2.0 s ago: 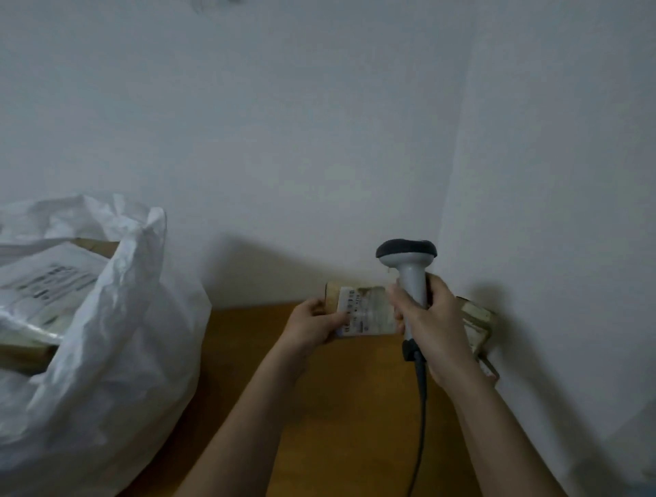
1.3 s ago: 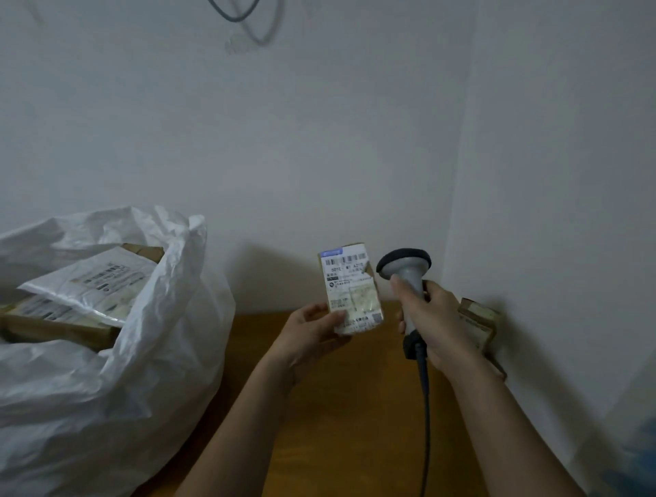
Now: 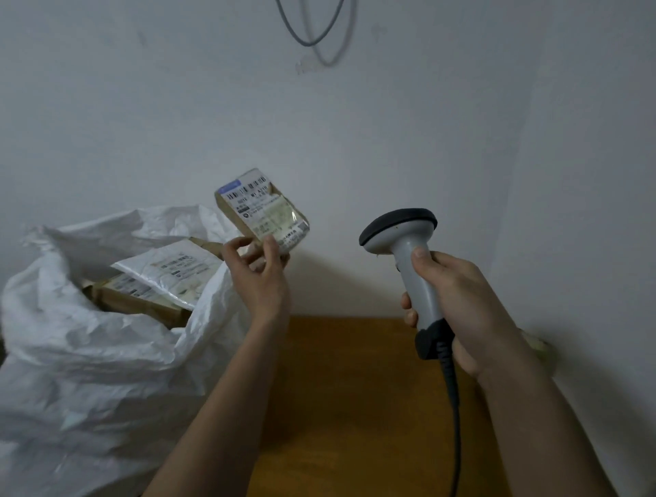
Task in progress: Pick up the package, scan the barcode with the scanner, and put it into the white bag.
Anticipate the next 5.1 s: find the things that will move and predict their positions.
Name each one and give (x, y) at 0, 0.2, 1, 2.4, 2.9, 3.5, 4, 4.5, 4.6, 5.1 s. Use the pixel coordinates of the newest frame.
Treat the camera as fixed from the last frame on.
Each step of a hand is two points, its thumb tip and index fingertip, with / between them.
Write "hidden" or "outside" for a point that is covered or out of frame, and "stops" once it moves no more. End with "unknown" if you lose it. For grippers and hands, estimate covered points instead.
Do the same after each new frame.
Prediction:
gray barcode scanner: (413, 261) (390, 266) (531, 296) (495, 284) (492, 309) (490, 300) (487, 289) (487, 275) (478, 273) (410, 270)
small box with blue-marked label: (261, 211) (189, 206) hidden hidden hidden hidden hidden hidden hidden hidden
taped brown box with handwriting: (539, 349) (539, 349) (539, 349) (417, 302) (424, 307) (393, 315) (371, 318) (367, 314) (366, 312) (355, 292)
left hand: (268, 235)/(255, 239) (211, 213)/(195, 222) (424, 300)/(411, 294) (418, 328)/(405, 320) (432, 331)/(413, 321) (383, 336)/(374, 332) (373, 340)/(358, 346) (372, 335)/(354, 341) (370, 332)/(352, 339) (354, 316)/(342, 321)
right hand: (412, 246)/(394, 261) (389, 255)/(373, 270) (526, 283)/(514, 299) (492, 276)/(482, 288) (451, 313)/(482, 310) (471, 292)/(472, 310) (488, 275)/(464, 296) (486, 262)/(463, 285) (478, 260)/(454, 284) (407, 258)/(392, 280)

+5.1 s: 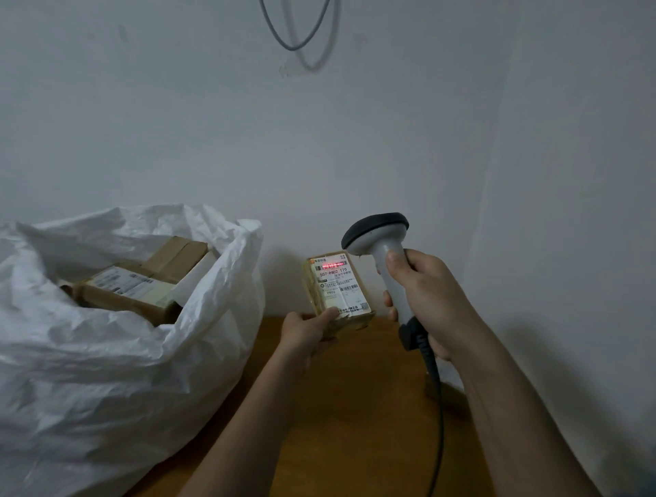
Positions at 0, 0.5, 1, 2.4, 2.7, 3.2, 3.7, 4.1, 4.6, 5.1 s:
gray barcode scanner: (390, 261) (377, 243) (394, 264) (473, 307) (464, 288) (455, 284) (466, 262) (474, 256) (450, 250) (385, 247)
taped brown box with handwriting: (338, 290) (214, 201) (183, 258) stops
brown box with red-stamped label: (447, 387) (447, 387) (447, 387) (420, 324) (418, 294) (381, 291) (357, 302) (359, 302) (356, 297) (342, 274)
left hand: (338, 310)/(326, 317) (212, 217)/(209, 230) (283, 238)/(265, 227) (432, 329)/(404, 329) (428, 304)/(403, 303) (386, 312)/(366, 301) (367, 322)/(344, 311) (367, 321)/(345, 311) (361, 314)/(341, 306) (342, 297)/(321, 290)
right hand: (386, 250)/(373, 271) (376, 232)/(359, 241) (392, 253)/(380, 266) (467, 300)/(463, 304) (455, 283)/(451, 287) (451, 272)/(439, 283) (467, 249)/(445, 268) (476, 242)/(451, 267) (450, 238)/(430, 259) (382, 234)/(367, 254)

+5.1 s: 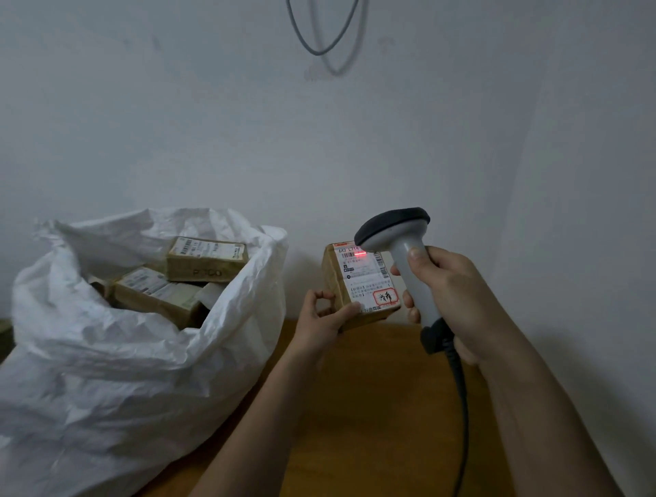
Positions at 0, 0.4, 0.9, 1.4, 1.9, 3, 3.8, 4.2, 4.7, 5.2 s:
gray barcode scanner: (409, 259) (391, 245) (360, 257) (378, 262) (476, 282) (508, 311) (477, 286) (425, 295) (330, 383) (282, 338)
brown box with red-stamped label: (361, 282) (250, 207) (158, 232) (163, 248) stops
slim brown box with white label: hidden hidden hidden hidden hidden (481, 347) (411, 311) (385, 306) (363, 325) (266, 278)
left hand: (361, 307)/(340, 298) (251, 233)/(223, 234) (179, 248)/(133, 227) (255, 230)/(232, 211) (403, 281)/(394, 264) (490, 349)/(489, 340) (416, 315)/(401, 308) (374, 324)/(360, 308) (328, 362)/(321, 334) (223, 324)/(195, 278)
right hand: (406, 246)/(389, 266) (393, 232)/(373, 243) (359, 244)/(344, 256) (377, 251)/(363, 262) (473, 272)/(460, 283) (508, 306)/(497, 313) (476, 277)/(464, 285) (426, 285)/(408, 302) (332, 362)/(310, 377) (238, 319)/(256, 337)

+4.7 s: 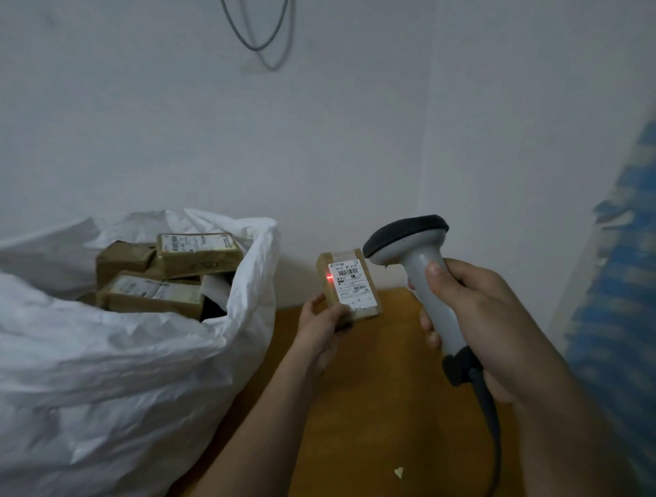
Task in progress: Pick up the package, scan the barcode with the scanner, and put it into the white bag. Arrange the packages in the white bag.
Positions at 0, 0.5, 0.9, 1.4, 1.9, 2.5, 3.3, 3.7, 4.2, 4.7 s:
gray barcode scanner: (424, 275) (396, 249) (310, 269) (258, 268) (226, 225) (187, 217) (162, 219) (169, 221) (134, 123) (143, 149)
slim brown box with white label: (348, 286) (270, 257) (127, 242) (79, 287) (79, 287) (79, 287) (79, 287) (79, 287) hidden hidden
white woven bag: (128, 359) (128, 359) (128, 359) (128, 359) (144, 344) (124, 344) (137, 334) (144, 329) (97, 296) (89, 310)
left hand: (349, 309)/(330, 294) (272, 290)/(230, 257) (107, 252)/(91, 228) (19, 240)/outside outside outside outside outside outside outside
right hand: (426, 259)/(403, 280) (365, 243)/(364, 261) (277, 278)/(292, 271) (228, 281)/(269, 263) (199, 233)/(232, 212) (141, 232)/(190, 212) (125, 239)/(163, 219) (142, 241)/(167, 217) (102, 145)/(137, 116) (115, 169)/(145, 144)

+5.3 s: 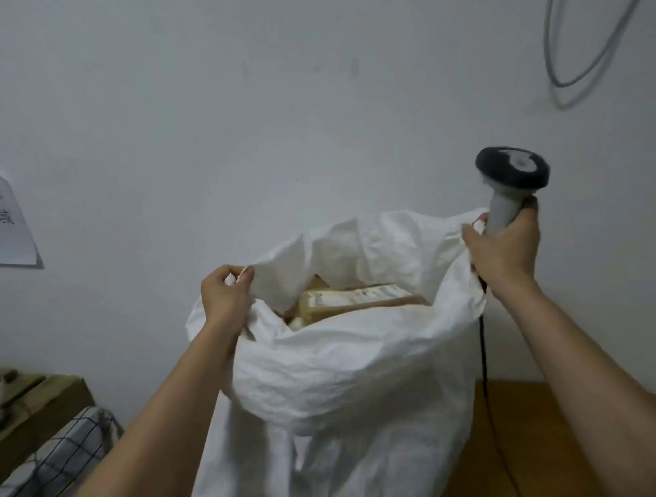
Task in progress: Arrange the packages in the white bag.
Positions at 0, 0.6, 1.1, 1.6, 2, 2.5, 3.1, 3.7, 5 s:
gray barcode scanner: (506, 205) (496, 190) (531, 241) (546, 283) (556, 227) (606, 164) (578, 179) (542, 203) outside
white woven bag: (338, 364) (353, 364) (376, 407) (403, 447) (392, 461) (401, 432) (403, 430) (359, 417) (459, 434)
left hand: (251, 265)/(254, 274) (256, 264)/(260, 274) (246, 276)/(222, 320) (290, 404)/(284, 417) (220, 312)/(227, 326) (165, 242)/(166, 263) (270, 228)/(226, 236) (201, 253)/(196, 241) (402, 319)/(424, 321)
right hand: (467, 225)/(503, 199) (453, 213)/(494, 182) (479, 258)/(514, 239) (504, 304)/(531, 282) (512, 246)/(542, 215) (547, 187)/(591, 152) (534, 202)/(566, 169) (498, 217)/(532, 189) outside

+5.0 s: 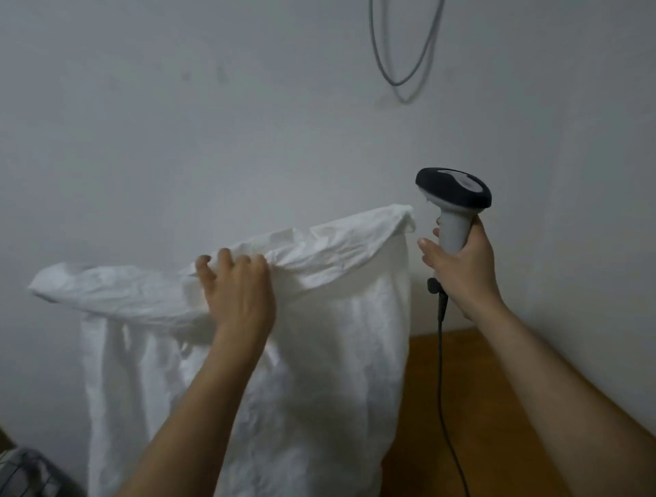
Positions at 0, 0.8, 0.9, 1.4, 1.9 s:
gray barcode scanner: (453, 225) (529, 260) (540, 279) (575, 417) (552, 455)
white woven bag: (256, 364) (375, 355) stops
left hand: (246, 292)/(258, 290) (425, 298)/(441, 270) (446, 316)/(462, 289) (517, 418)/(485, 376) (533, 460)/(498, 427)
right hand: (421, 235)/(445, 213) (504, 269)/(515, 254) (517, 287)/(527, 280) (568, 423)/(564, 417) (559, 461)/(557, 454)

